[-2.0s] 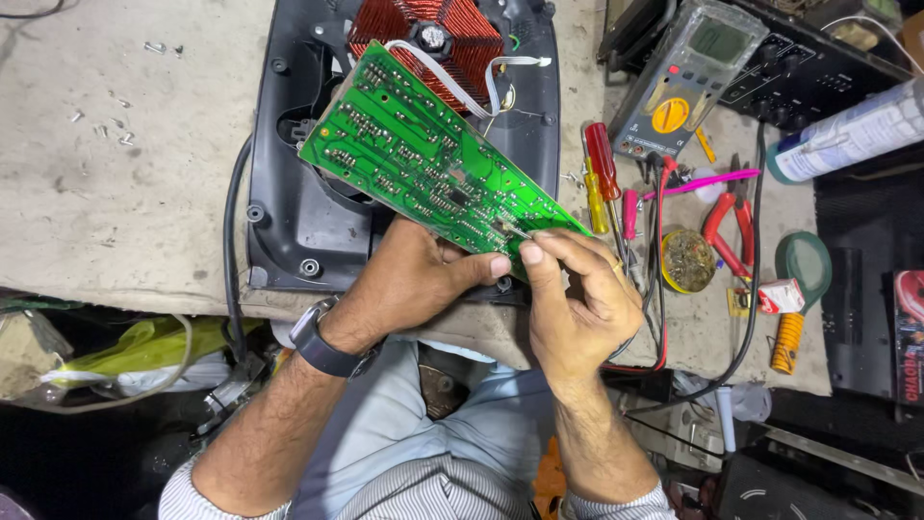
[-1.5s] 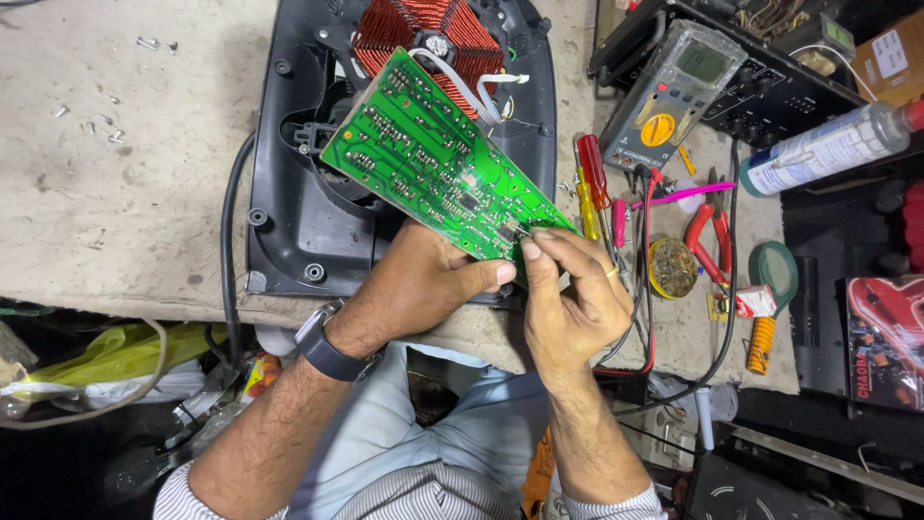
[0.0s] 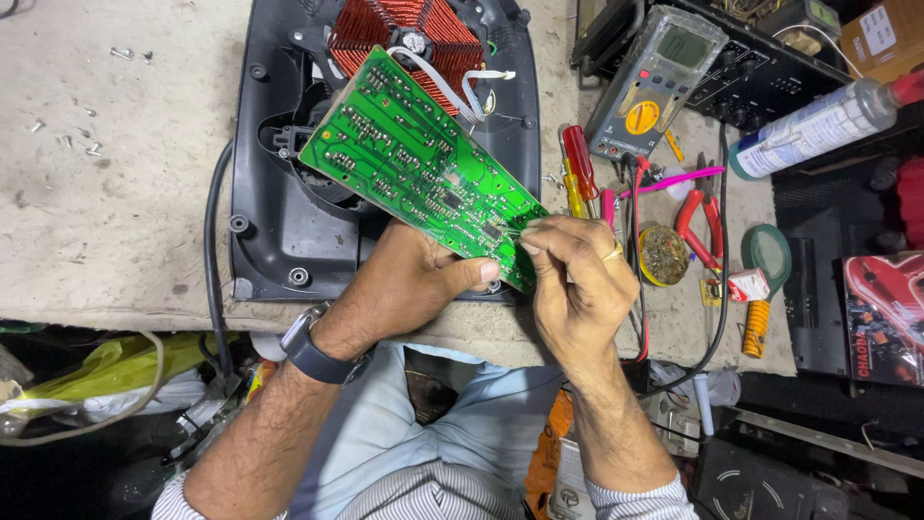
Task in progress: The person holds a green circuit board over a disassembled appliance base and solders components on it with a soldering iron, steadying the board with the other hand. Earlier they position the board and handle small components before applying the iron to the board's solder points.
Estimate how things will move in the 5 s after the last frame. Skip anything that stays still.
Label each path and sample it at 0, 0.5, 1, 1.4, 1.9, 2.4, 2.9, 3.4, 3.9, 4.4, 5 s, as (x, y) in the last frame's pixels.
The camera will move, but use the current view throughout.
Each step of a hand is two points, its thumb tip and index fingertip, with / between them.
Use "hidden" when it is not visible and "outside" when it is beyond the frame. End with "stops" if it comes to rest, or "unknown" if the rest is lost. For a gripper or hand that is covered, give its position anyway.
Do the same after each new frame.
green circuit board: (419, 168) (419, 167) (422, 168) (418, 167) (417, 166) (414, 158) (418, 162) (422, 166) (421, 168) (453, 192) (456, 194)
small metal blade: (515, 237) (514, 237) (510, 237) (520, 239) (524, 241) (536, 230) (517, 229) (516, 228) (697, 255) (685, 282) (679, 294)
left hand: (494, 271)/(504, 237) (494, 272)/(502, 245) (494, 273)/(504, 243) (494, 269)/(503, 235) (493, 270)/(498, 239) (500, 257)/(504, 235) (509, 268)/(517, 241) (506, 270)/(517, 243) (492, 276)/(488, 254) (486, 276)/(477, 261) (485, 278)/(477, 262)
right hand: (525, 237)/(533, 235) (538, 243)/(531, 236) (522, 244)/(527, 238) (532, 244)/(546, 237) (539, 242)/(548, 241) (553, 244)/(557, 230) (533, 239)/(533, 221) (533, 234)/(531, 218) (712, 261)/(715, 252) (703, 285)/(700, 278) (698, 294)/(697, 289)

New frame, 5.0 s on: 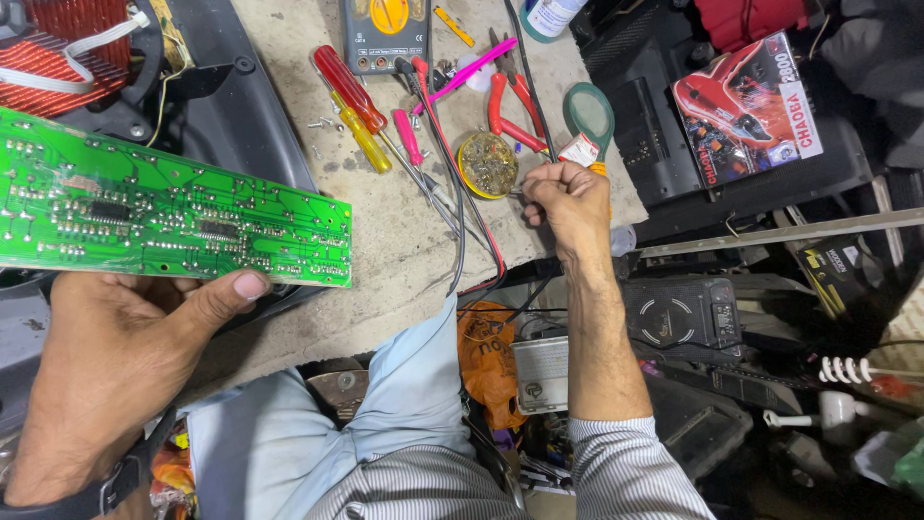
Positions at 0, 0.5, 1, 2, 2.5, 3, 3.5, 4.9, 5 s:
green circuit board: (152, 204) (145, 202) (149, 204) (156, 206) (98, 180) (151, 198) (96, 198) (97, 189) (94, 190)
small metal blade: (517, 192) (538, 170) (526, 151) (516, 155) (488, 162) (289, 184) (255, 211) (257, 223) (248, 221)
left hand: (256, 287)/(242, 271) (259, 283)/(243, 270) (258, 285)/(242, 273) (253, 291)/(244, 277) (267, 279)/(274, 245) (272, 276)/(262, 228) (261, 287)/(266, 240) (263, 285)/(263, 254) (263, 284)/(263, 254)
right hand: (533, 185)/(530, 180) (551, 168)/(552, 160) (536, 143)/(534, 141) (530, 154)/(527, 152) (495, 164)/(493, 152) (310, 174)/(306, 140) (264, 190)/(267, 162) (268, 202)/(270, 184) (264, 201)/(266, 183)

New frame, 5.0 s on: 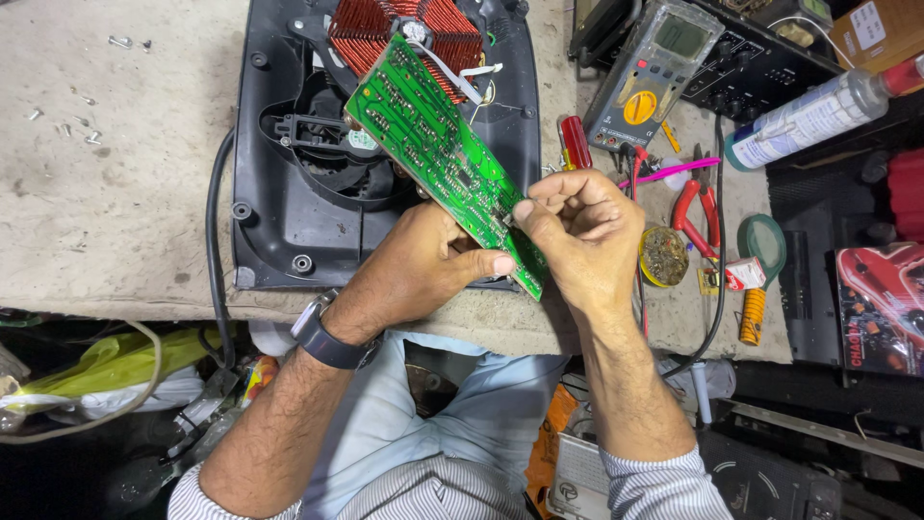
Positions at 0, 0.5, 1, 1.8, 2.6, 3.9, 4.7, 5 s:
green circuit board: (443, 160) (443, 162) (444, 163) (445, 160) (444, 162) (457, 178) stops
small metal blade: (508, 217) (504, 223) (513, 220) (514, 214) (514, 217) (699, 249) hidden hidden
left hand: (509, 264)/(511, 243) (510, 265)/(508, 243) (509, 265)/(509, 242) (508, 263)/(511, 240) (510, 262)/(513, 239) (495, 266)/(492, 249) stops
right hand: (526, 208)/(536, 196) (518, 211)/(528, 200) (524, 211)/(537, 201) (526, 206)/(537, 192) (527, 214)/(543, 205) (712, 250)/(719, 242) (702, 246)/(707, 239) (700, 242)/(705, 234)

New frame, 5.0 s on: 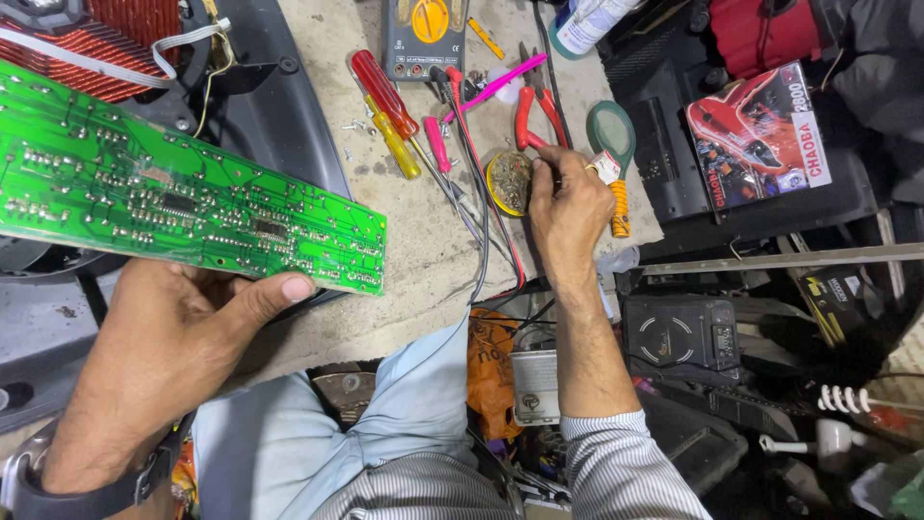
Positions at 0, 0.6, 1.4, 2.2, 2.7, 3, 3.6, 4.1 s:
green circuit board: (180, 191) (146, 178) (144, 179) (144, 176) (145, 178) (141, 179) (144, 178) (148, 175)
small metal blade: hidden hidden (322, 209) (285, 221) (281, 226) (278, 224) stops
left hand: (306, 284)/(301, 263) (309, 284)/(306, 258) (302, 285)/(311, 248) (300, 283)/(297, 244) stops
right hand: (542, 159)/(544, 149) (551, 159)/(558, 146) (341, 210)/(337, 187) (302, 214)/(303, 198) (295, 215)/(299, 199) (297, 216)/(296, 197) (293, 212)/(294, 197) (291, 218)/(294, 204)

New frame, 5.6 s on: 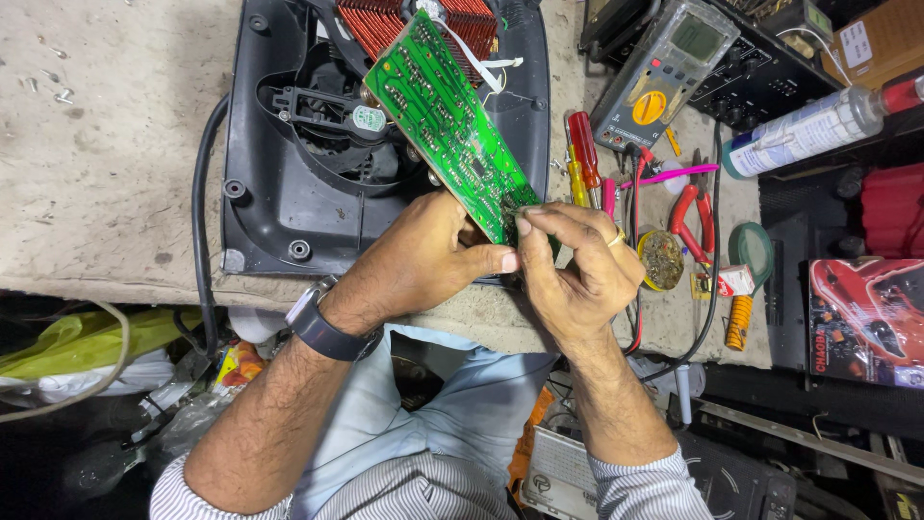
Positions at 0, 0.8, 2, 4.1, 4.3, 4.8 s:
green circuit board: (453, 140) (454, 139) (490, 180) hidden (468, 162) (460, 159)
grey-handled soldering iron: hidden hidden hidden (782, 436) (859, 377) (757, 107)
right hand: (525, 217)/(538, 211) (523, 219)/(535, 213) (712, 279)/(735, 266) (834, 460)/(775, 459) (920, 408)/(837, 408) (868, 73)/(791, 118)

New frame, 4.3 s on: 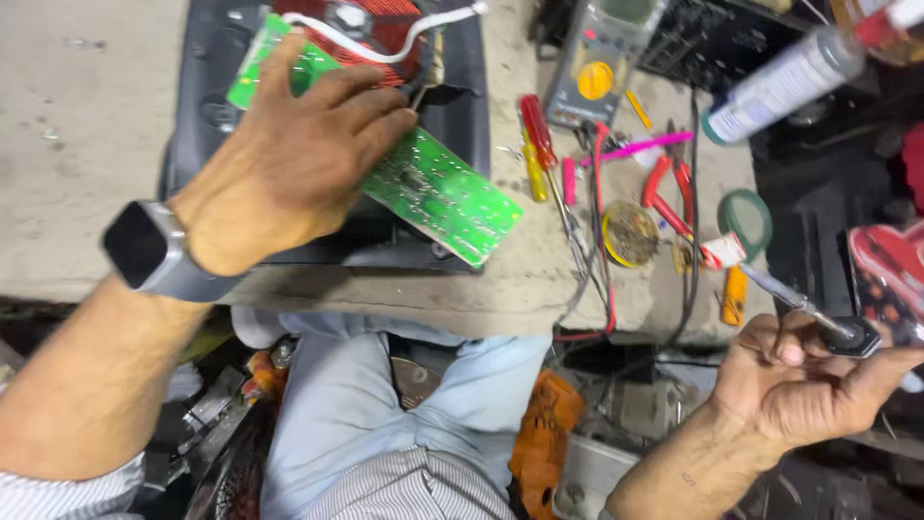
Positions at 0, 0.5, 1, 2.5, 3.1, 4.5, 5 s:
green circuit board: (383, 147) (369, 145) (379, 132) outside outside outside outside
grey-handled soldering iron: (845, 335) (640, 54) (574, 41) (477, 135) (450, 129) (442, 136) (442, 132)
left hand: (338, 184)/(390, 119) (334, 162)/(286, 35) (326, 104)/(263, 49) outside outside outside outside
right hand: (915, 363)/(823, 370) outside/(680, 60) (620, 45)/(592, 42) (474, 150)/(510, 119) (445, 149)/(470, 115) (438, 151)/(470, 117) (437, 153)/(469, 117)

